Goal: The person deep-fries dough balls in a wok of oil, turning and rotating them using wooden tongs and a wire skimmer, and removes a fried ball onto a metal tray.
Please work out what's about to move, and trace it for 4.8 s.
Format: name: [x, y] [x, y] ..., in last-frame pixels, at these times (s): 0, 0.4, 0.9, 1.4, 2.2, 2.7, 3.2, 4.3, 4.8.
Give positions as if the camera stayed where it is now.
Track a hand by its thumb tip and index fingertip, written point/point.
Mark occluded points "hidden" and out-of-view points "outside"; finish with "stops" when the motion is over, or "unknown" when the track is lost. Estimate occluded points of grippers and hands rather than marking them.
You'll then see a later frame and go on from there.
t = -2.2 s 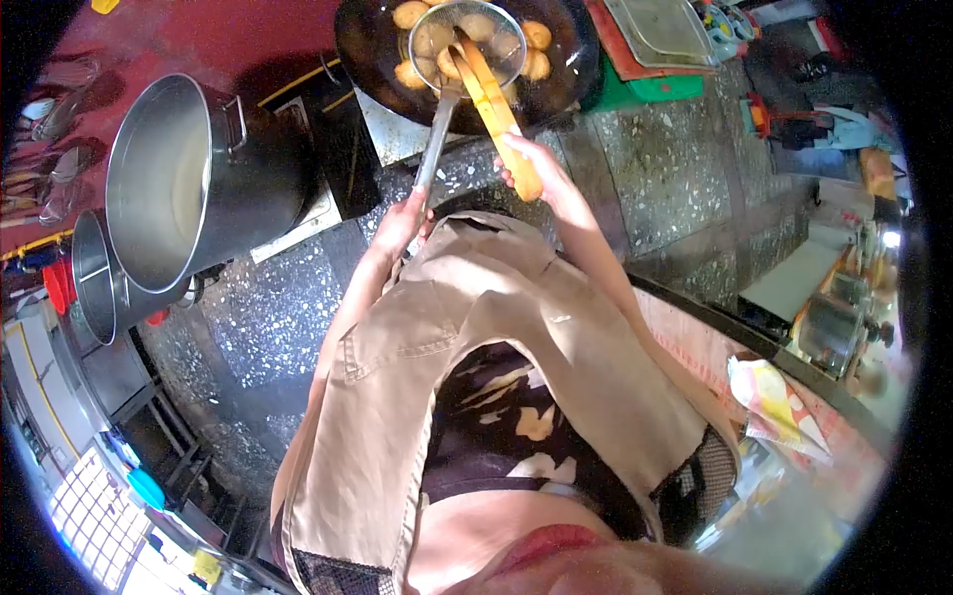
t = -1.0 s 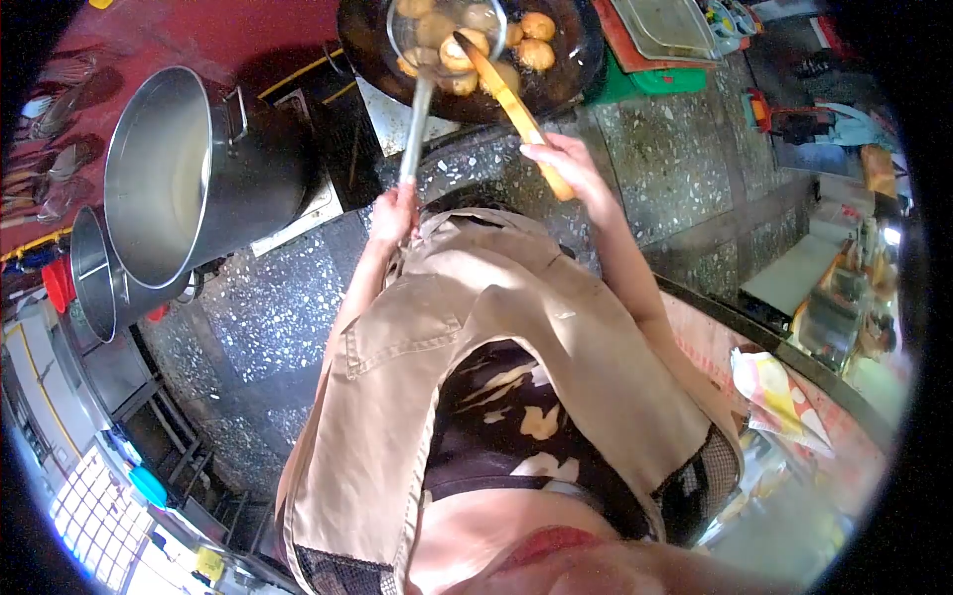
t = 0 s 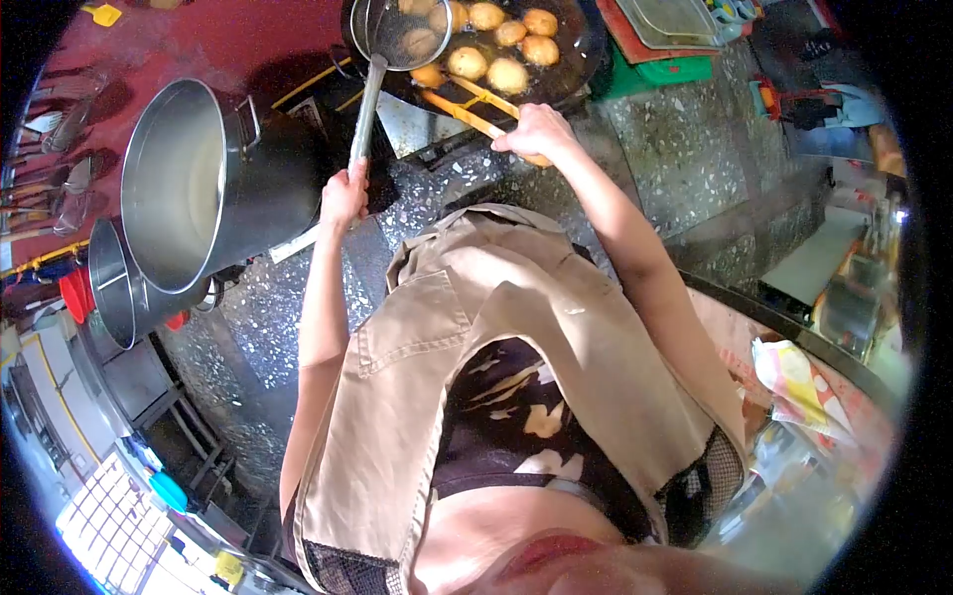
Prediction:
wooden tongs: [484, 115] [495, 117] [530, 107] [528, 99] [516, 72] [549, 80] [525, 86] [518, 93] [515, 95]
right hand: [498, 146]/[526, 129] [513, 153]/[540, 135] [540, 148]/[559, 135] [540, 142]/[571, 128] [532, 101]/[550, 86] [577, 108]/[584, 71] [558, 110]/[569, 87] [540, 122]/[554, 108] [531, 124]/[550, 104]

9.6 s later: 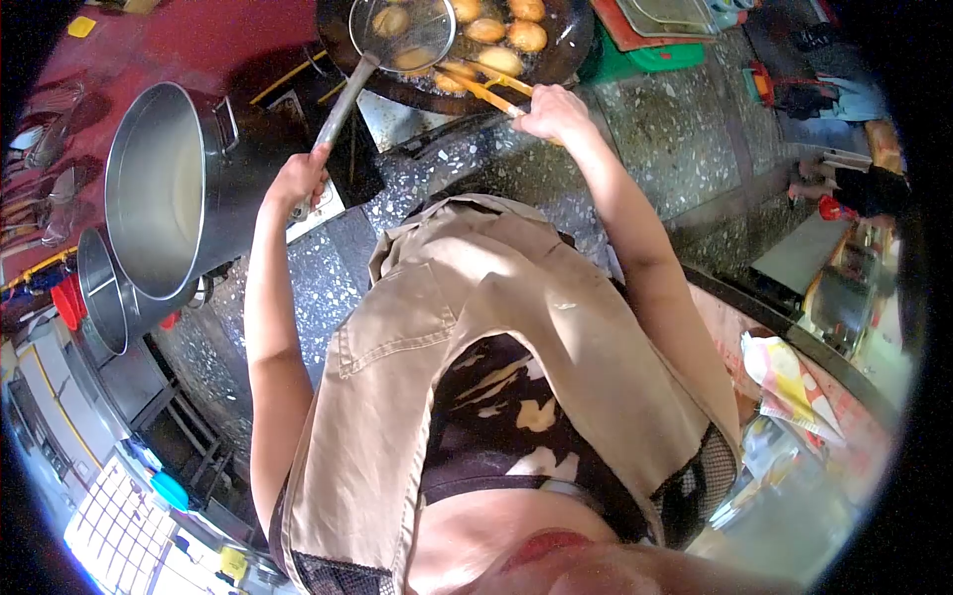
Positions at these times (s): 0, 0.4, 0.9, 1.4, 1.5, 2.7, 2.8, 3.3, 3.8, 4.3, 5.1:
wooden tongs: [496, 89] [496, 92] [498, 93] [498, 94] [499, 94] [546, 87] [541, 86] [567, 78] [540, 73] [536, 84] [540, 89]
right hand: [523, 122]/[540, 106] [521, 125]/[539, 107] [520, 128]/[539, 109] [520, 129]/[538, 110] [519, 128]/[539, 111] [572, 113]/[580, 96] [566, 110]/[577, 95] [579, 110]/[599, 103] [568, 102]/[588, 83] [569, 110]/[580, 94] [568, 119]/[581, 101]

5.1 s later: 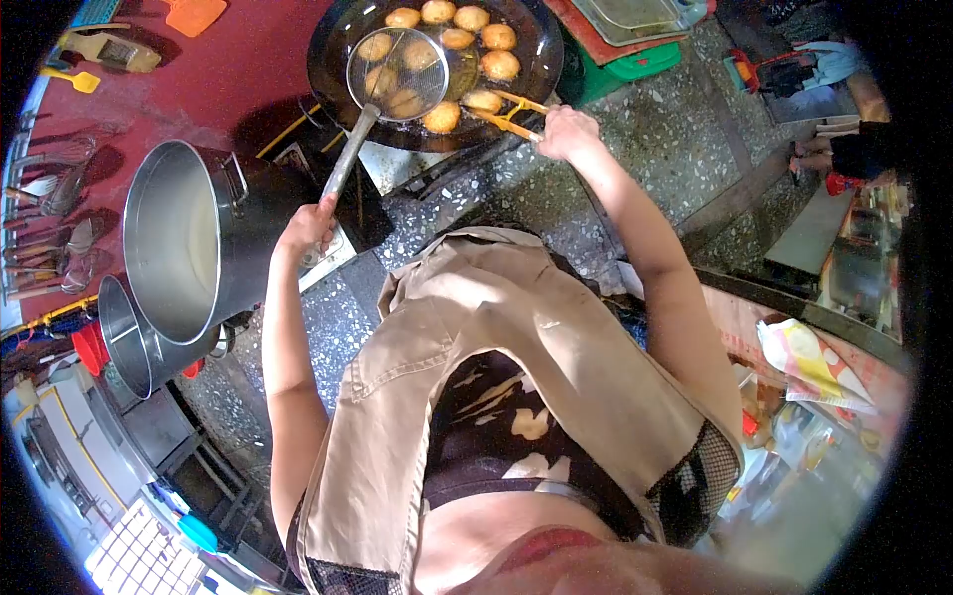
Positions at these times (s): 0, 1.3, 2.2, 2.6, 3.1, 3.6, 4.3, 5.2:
pale golden dough ball: [482, 103] [482, 102] [484, 101] [484, 103] [494, 103] [508, 111] stops
left hand: [335, 192]/[331, 228] [336, 192]/[329, 226] [335, 191]/[332, 229] [335, 192]/[330, 225] [331, 201]/[324, 240] [323, 214]/[320, 229] [329, 199]/[327, 213] [320, 189]/[319, 218]
right hand: [547, 140]/[558, 120] [545, 144]/[559, 121] [546, 145]/[560, 120] [548, 144]/[560, 124] [548, 150]/[560, 141] [550, 160]/[555, 144] [536, 156]/[546, 135] [542, 155]/[550, 141]

